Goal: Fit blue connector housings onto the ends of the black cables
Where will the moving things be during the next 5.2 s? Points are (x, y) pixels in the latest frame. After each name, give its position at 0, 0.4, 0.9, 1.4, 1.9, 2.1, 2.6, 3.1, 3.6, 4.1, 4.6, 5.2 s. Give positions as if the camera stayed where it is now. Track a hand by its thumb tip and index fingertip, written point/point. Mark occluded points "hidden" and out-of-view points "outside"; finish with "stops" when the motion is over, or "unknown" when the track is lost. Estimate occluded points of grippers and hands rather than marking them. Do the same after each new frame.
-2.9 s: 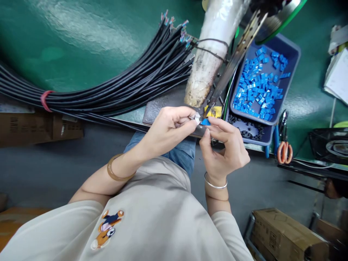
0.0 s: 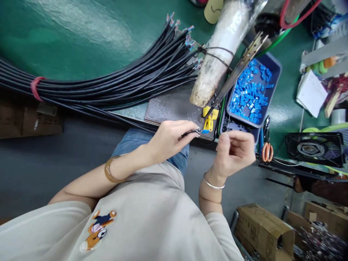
black cable: (108, 116) (111, 115) (115, 115) (119, 114) (118, 114) (118, 114) (113, 113) (112, 112) (119, 113) (119, 113) (112, 113) (116, 113)
blue connector housing: (205, 131) (204, 123) (204, 120) (208, 122) (207, 123) (207, 124) (208, 125) (206, 123) (208, 122) (205, 125) (205, 126) (207, 120)
left hand: (197, 133)/(198, 132) (195, 125)/(193, 127) (194, 123)/(191, 130) (196, 123)/(193, 131) (198, 124)/(193, 130) (198, 125)/(193, 130) (197, 128)/(195, 132) (197, 122)/(194, 129) (198, 121)/(196, 128) (197, 127)/(194, 132) (198, 130)/(195, 134) (198, 121)/(199, 126)
right hand: (222, 134)/(223, 134) (205, 133)/(207, 132) (203, 130)/(206, 130) (206, 131)/(209, 131) (207, 131)/(210, 131) (208, 132)/(210, 133) (207, 132)/(209, 131) (204, 130)/(206, 130) (203, 130)/(205, 131) (207, 130)/(208, 131) (204, 136)/(206, 137) (205, 128)/(205, 128)

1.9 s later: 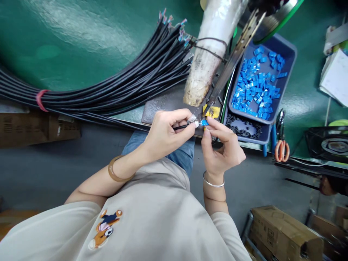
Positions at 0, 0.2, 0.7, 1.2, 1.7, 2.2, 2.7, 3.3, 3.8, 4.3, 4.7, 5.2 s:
black cable: (111, 120) (111, 120) (107, 119) (105, 118) (111, 119) (112, 119) (106, 119) (108, 119) (113, 119) (110, 121) (103, 120) (102, 118)
blue connector housing: (204, 123) (205, 124) (206, 125) (204, 122) (205, 122) (203, 125) (204, 126) (205, 120) (204, 121) (206, 130) (204, 130) (204, 122)
thin solder wire: hidden hidden hidden hidden hidden hidden hidden hidden hidden (224, 120) (231, 116) hidden
left hand: (195, 124)/(190, 131) (195, 125)/(190, 131) (194, 128)/(192, 134) (195, 122)/(191, 130) (195, 121)/(193, 129) (194, 127)/(191, 134) (194, 131)/(192, 136) (194, 122)/(196, 126) (194, 126)/(195, 129) (196, 135)/(195, 139) (196, 133)/(192, 138) (197, 124)/(195, 130)
right hand: (205, 132)/(207, 131) (207, 132)/(208, 134) (206, 132)/(206, 132) (203, 130)/(203, 131) (201, 130)/(202, 132) (205, 130)/(206, 131) (203, 137)/(204, 138) (203, 128)/(202, 129) (203, 131)/(204, 133) (213, 139)/(212, 131) (219, 143)/(225, 133) (203, 132)/(203, 134)

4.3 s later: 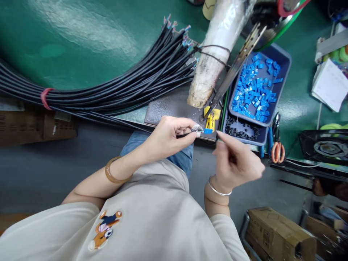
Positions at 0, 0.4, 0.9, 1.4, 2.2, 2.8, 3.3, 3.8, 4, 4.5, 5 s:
black cable: (115, 120) (109, 119) (108, 117) (116, 118) (115, 119) (120, 119) (117, 124) (107, 123) (107, 123) (107, 123) hidden
black cable: hidden hidden hidden hidden hidden hidden hidden (104, 116) (110, 116) (97, 133) (113, 127)
blue connector housing: (208, 131) (205, 131) (206, 123) (205, 124) (205, 124) (205, 126) (187, 166) (194, 146) stops
thin solder wire: (225, 122) (233, 117) hidden hidden hidden hidden (237, 105) (256, 102) (261, 102) (254, 100) (221, 119)
left hand: (198, 135)/(197, 139) (199, 133)/(194, 138) (200, 125)/(197, 131) (200, 125)/(196, 130) (202, 127)/(197, 131) (201, 128)/(197, 134) (179, 166)/(188, 168) (168, 112)/(171, 112) (171, 102)/(172, 108) (162, 161)/(158, 160) (199, 140)/(197, 139)
right hand: (214, 140)/(214, 132) (221, 144)/(227, 134) (204, 132)/(205, 135) (203, 132)/(204, 135) (203, 131)/(203, 132) (205, 135)/(207, 138) (221, 129)/(222, 129) unknown

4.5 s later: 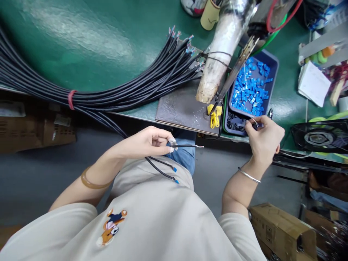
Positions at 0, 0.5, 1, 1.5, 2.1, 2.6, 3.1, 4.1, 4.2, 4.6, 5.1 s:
black cable: (119, 128) (135, 121) (138, 124) (135, 122) (132, 121) (127, 125) (134, 122) (129, 118) stops
thin solder wire: (251, 98) (225, 113) (226, 99) (227, 102) (247, 89) (240, 95) hidden hidden hidden hidden hidden
left hand: (175, 152)/(171, 152) (207, 132)/(205, 131) (207, 131)/(201, 137) (200, 143)/(198, 146) (183, 159)/(185, 170) (197, 128)/(194, 129) (206, 132)/(201, 130) (206, 132)/(199, 134) (206, 131)/(199, 135) (205, 134)/(198, 137) (207, 137)/(200, 138)
right hand: (245, 121)/(249, 124) (225, 132)/(226, 130) (208, 129)/(207, 130) (206, 138)/(207, 141) (238, 119)/(237, 118) (247, 119)/(248, 120) (208, 128)/(206, 129) (206, 129)/(205, 128) (206, 129)/(204, 128) (207, 131)/(205, 131) (209, 132)/(208, 132)

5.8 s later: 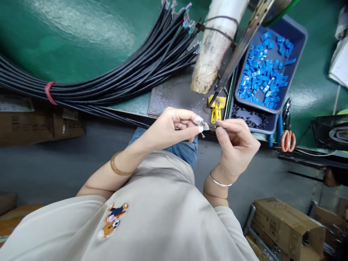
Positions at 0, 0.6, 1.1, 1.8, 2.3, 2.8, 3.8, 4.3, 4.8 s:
black cable: (115, 116) (118, 116) (118, 116) (114, 114) (112, 114) (112, 114) (103, 121) (108, 118) (109, 116)
thin solder wire: hidden hidden hidden hidden hidden hidden (250, 81) (265, 64) hidden
left hand: (207, 133)/(201, 134) (207, 133)/(200, 132) (205, 127)/(202, 130) (203, 130)/(202, 132) (199, 134)/(194, 137) (197, 136)/(195, 139) (173, 129)/(171, 120) (202, 124)/(198, 126) (201, 119)/(196, 123)
right hand: (216, 126)/(217, 122) (211, 134)/(209, 128) (212, 125)/(207, 122) (209, 125)/(206, 125) (205, 126)/(207, 135) (212, 131)/(214, 130) (257, 116)/(255, 113) (262, 92)/(261, 93) (257, 88)/(260, 91)

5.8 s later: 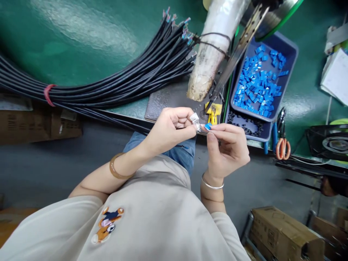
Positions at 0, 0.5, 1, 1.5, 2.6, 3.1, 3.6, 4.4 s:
blue connector housing: (208, 127) (207, 128) (204, 129) (210, 126) (203, 122) (215, 122) (204, 120) (206, 115)
left hand: (200, 131)/(194, 131) (199, 128)/(194, 128) (198, 128)/(192, 128) (198, 129)/(192, 128) (197, 133)/(192, 132) (197, 126)/(191, 127) (199, 123)/(192, 129) (199, 120)/(192, 124)
right hand: (211, 132)/(211, 134) (210, 134)/(209, 137) (205, 136)/(206, 137) (215, 133)/(215, 135) (201, 133)/(200, 131) (211, 131)/(213, 131) (203, 130)/(203, 133) (204, 125)/(203, 127)

